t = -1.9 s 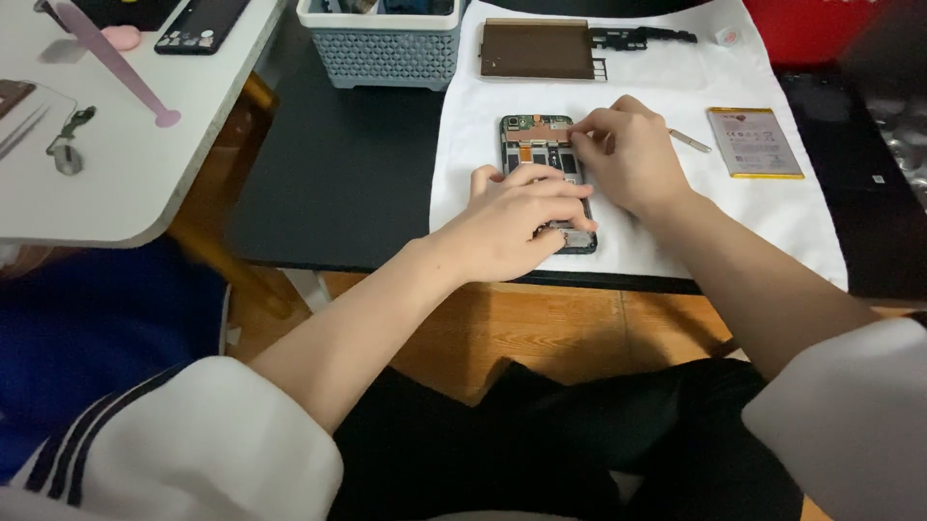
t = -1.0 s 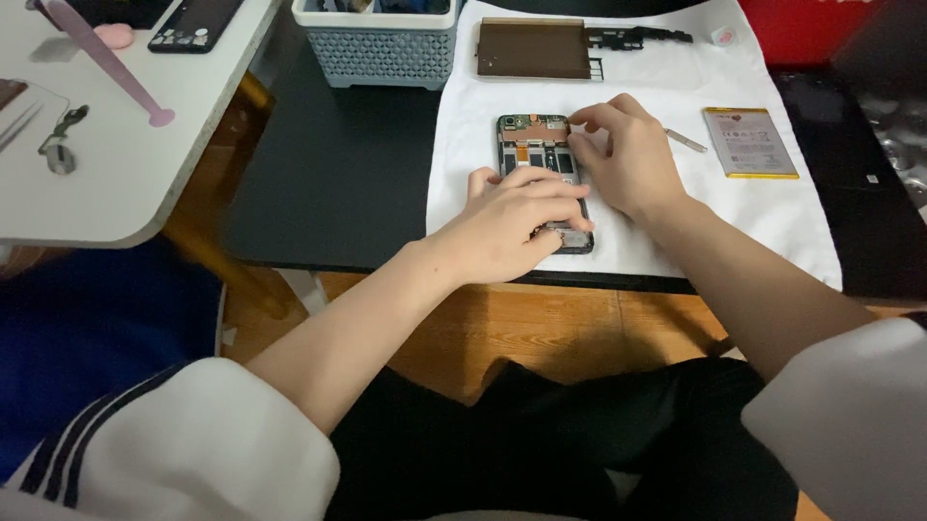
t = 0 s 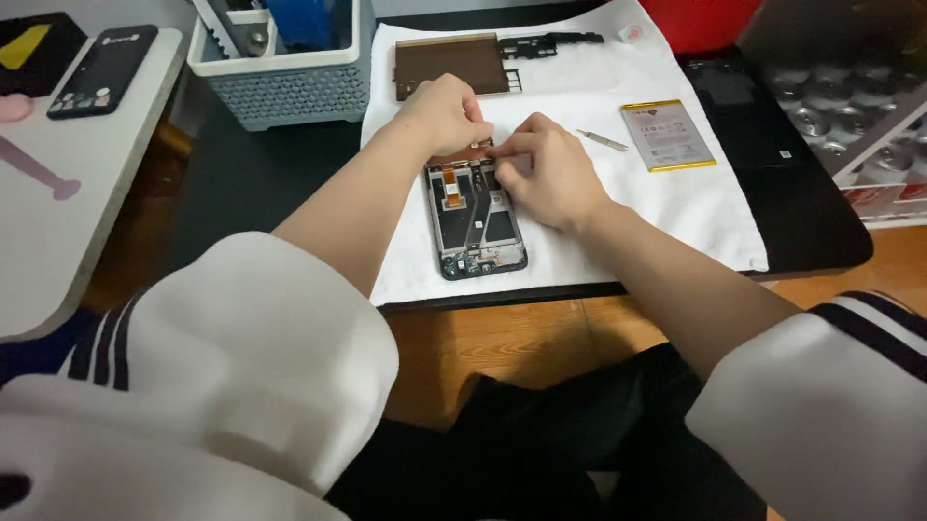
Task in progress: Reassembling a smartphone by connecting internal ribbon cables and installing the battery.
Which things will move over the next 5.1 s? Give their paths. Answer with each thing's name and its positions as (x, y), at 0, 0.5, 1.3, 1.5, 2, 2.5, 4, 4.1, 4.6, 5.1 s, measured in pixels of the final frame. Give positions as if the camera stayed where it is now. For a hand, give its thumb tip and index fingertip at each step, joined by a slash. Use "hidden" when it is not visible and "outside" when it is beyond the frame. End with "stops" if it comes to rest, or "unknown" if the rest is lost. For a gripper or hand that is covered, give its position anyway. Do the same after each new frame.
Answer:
left hand: (490, 130)/(481, 136) (487, 135)/(465, 135) (472, 134)/(481, 121) (468, 128)/(485, 131) (474, 142)/(488, 138) (472, 147)/(483, 148) (476, 167)/(483, 149) (471, 165)/(482, 147) (447, 149)/(469, 133) (493, 191)/(502, 172)
right hand: (506, 164)/(488, 157) (506, 168)/(487, 159) (503, 172)/(490, 166) (503, 172)/(492, 166) (506, 170)/(493, 163) (505, 169)/(493, 161) (505, 157)/(492, 149) (502, 144)/(497, 139) (495, 146)/(495, 152) (493, 141)/(500, 147)

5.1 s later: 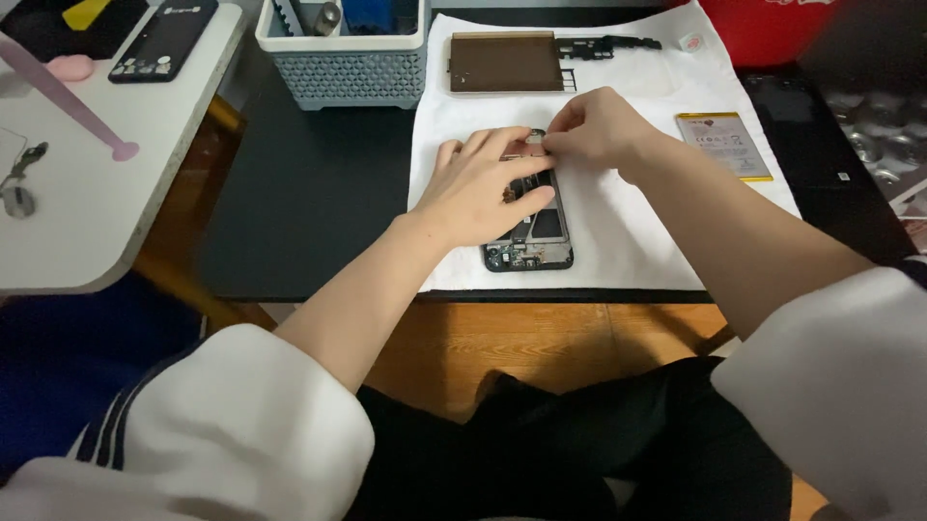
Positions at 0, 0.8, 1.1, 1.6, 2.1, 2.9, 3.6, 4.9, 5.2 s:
left hand: (548, 189)/(555, 172) (556, 189)/(550, 164) (550, 187)/(555, 166) (553, 186)/(560, 164) (553, 189)/(555, 165) (551, 193)/(558, 165) (550, 190)/(555, 163) (527, 180)/(540, 163) (525, 180)/(544, 162)

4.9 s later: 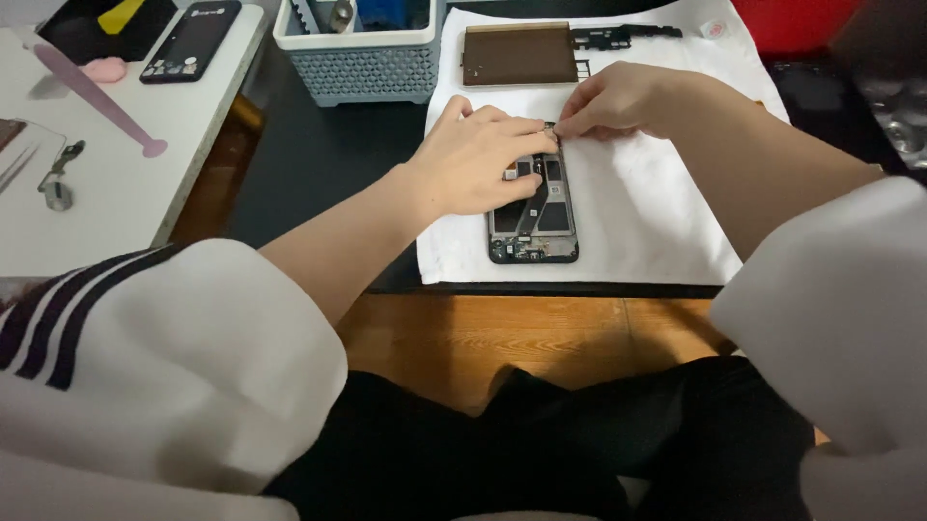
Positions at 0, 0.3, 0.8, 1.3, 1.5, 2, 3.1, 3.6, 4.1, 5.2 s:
left hand: (535, 172)/(549, 155) (533, 171)/(553, 154) (523, 141)/(538, 148) (553, 129)/(549, 130) (547, 125)/(542, 131) (544, 134)/(539, 133) (544, 130)/(536, 138) (558, 134)/(532, 141) (556, 129)/(551, 130) (553, 131)/(553, 124)
right hand: (558, 134)/(565, 135) (557, 125)/(566, 134) (566, 148)/(570, 142) (557, 146)/(568, 140) (562, 146)/(570, 147) (574, 172)/(557, 156) (585, 171)/(562, 163) (574, 216)/(566, 165) (579, 239)/(565, 164) (569, 241)/(565, 153)

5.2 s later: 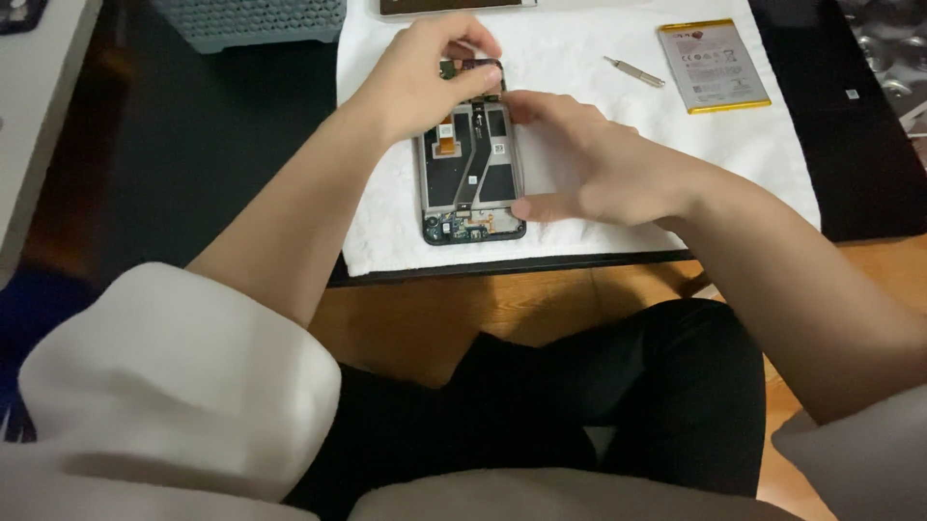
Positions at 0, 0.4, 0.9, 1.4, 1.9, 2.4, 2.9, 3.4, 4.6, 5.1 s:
left hand: (494, 71)/(494, 61) (494, 220)/(513, 206) (495, 230)/(518, 212) (482, 235)/(509, 220) (493, 237)/(502, 234) (492, 239)/(511, 220) (506, 249)/(516, 223) (502, 253)/(521, 225) (497, 167)/(504, 139) (486, 156)/(506, 137)
right hand: (518, 211)/(509, 99) (527, 192)/(509, 149) (526, 192)/(510, 125) (526, 196)/(508, 120) (515, 182)/(511, 107) (504, 135)/(512, 69) (501, 97)/(518, 43) (487, 83)/(517, 48) (529, 96)/(518, 86) (538, 120)/(508, 95)

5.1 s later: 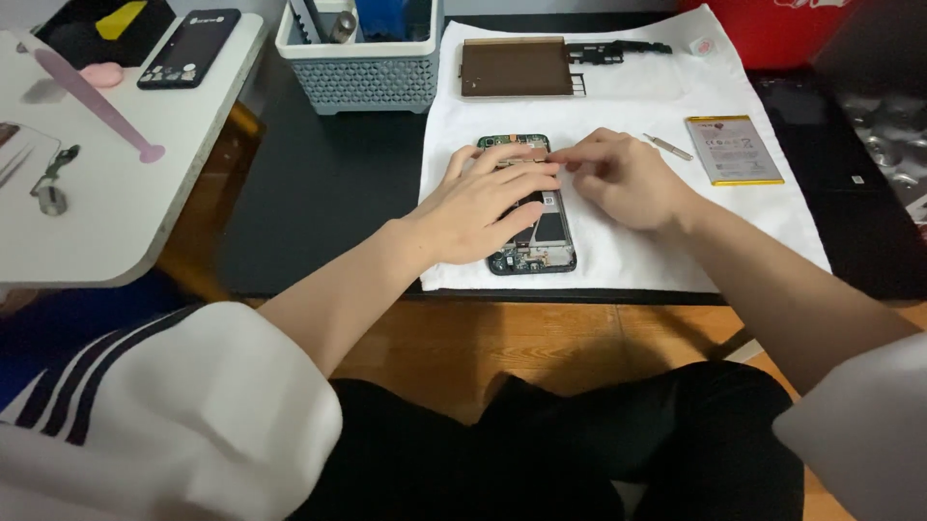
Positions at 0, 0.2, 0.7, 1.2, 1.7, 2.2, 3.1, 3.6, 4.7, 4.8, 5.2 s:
opened smartphone chassis: (526, 203) (526, 202) (525, 203) (524, 202) (525, 202) (526, 203) (527, 213) (520, 209) (575, 201) stops
left hand: (546, 201)/(559, 190) (544, 204)/(558, 190) (546, 204)/(555, 191) (542, 208)/(553, 191) (546, 208)/(556, 190) (542, 205)/(559, 190) (541, 167)/(551, 169) (507, 158)/(547, 162) (522, 181)/(537, 169) (518, 180)/(537, 172) (506, 192)/(532, 159)
right hand: (583, 180)/(558, 160) (584, 176)/(556, 160) (581, 174)/(552, 156) (588, 180)/(549, 165) (584, 174)/(554, 118) (575, 137)/(575, 96) (525, 283)/(575, 172) (492, 285)/(562, 178) (693, 118)/(697, 117) (702, 120)/(713, 114) (703, 126)/(718, 128)

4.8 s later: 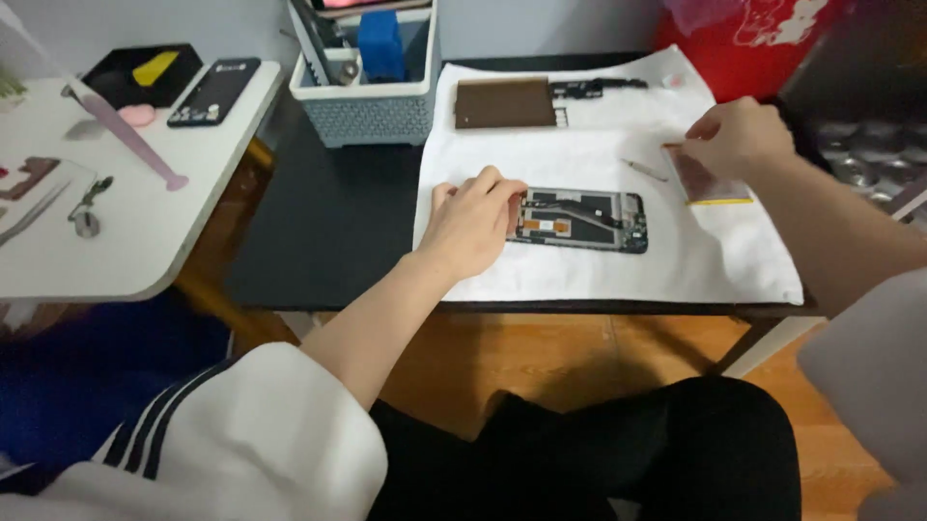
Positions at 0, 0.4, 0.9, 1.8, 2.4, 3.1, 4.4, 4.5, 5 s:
right hand: (679, 145)/(690, 140) (683, 150)/(697, 152) (554, 177)/(547, 149) (539, 185)/(522, 172) (552, 188)/(538, 177) (559, 186)/(545, 188) (550, 217)/(547, 214) (550, 211)/(548, 210) (560, 194)/(556, 187)

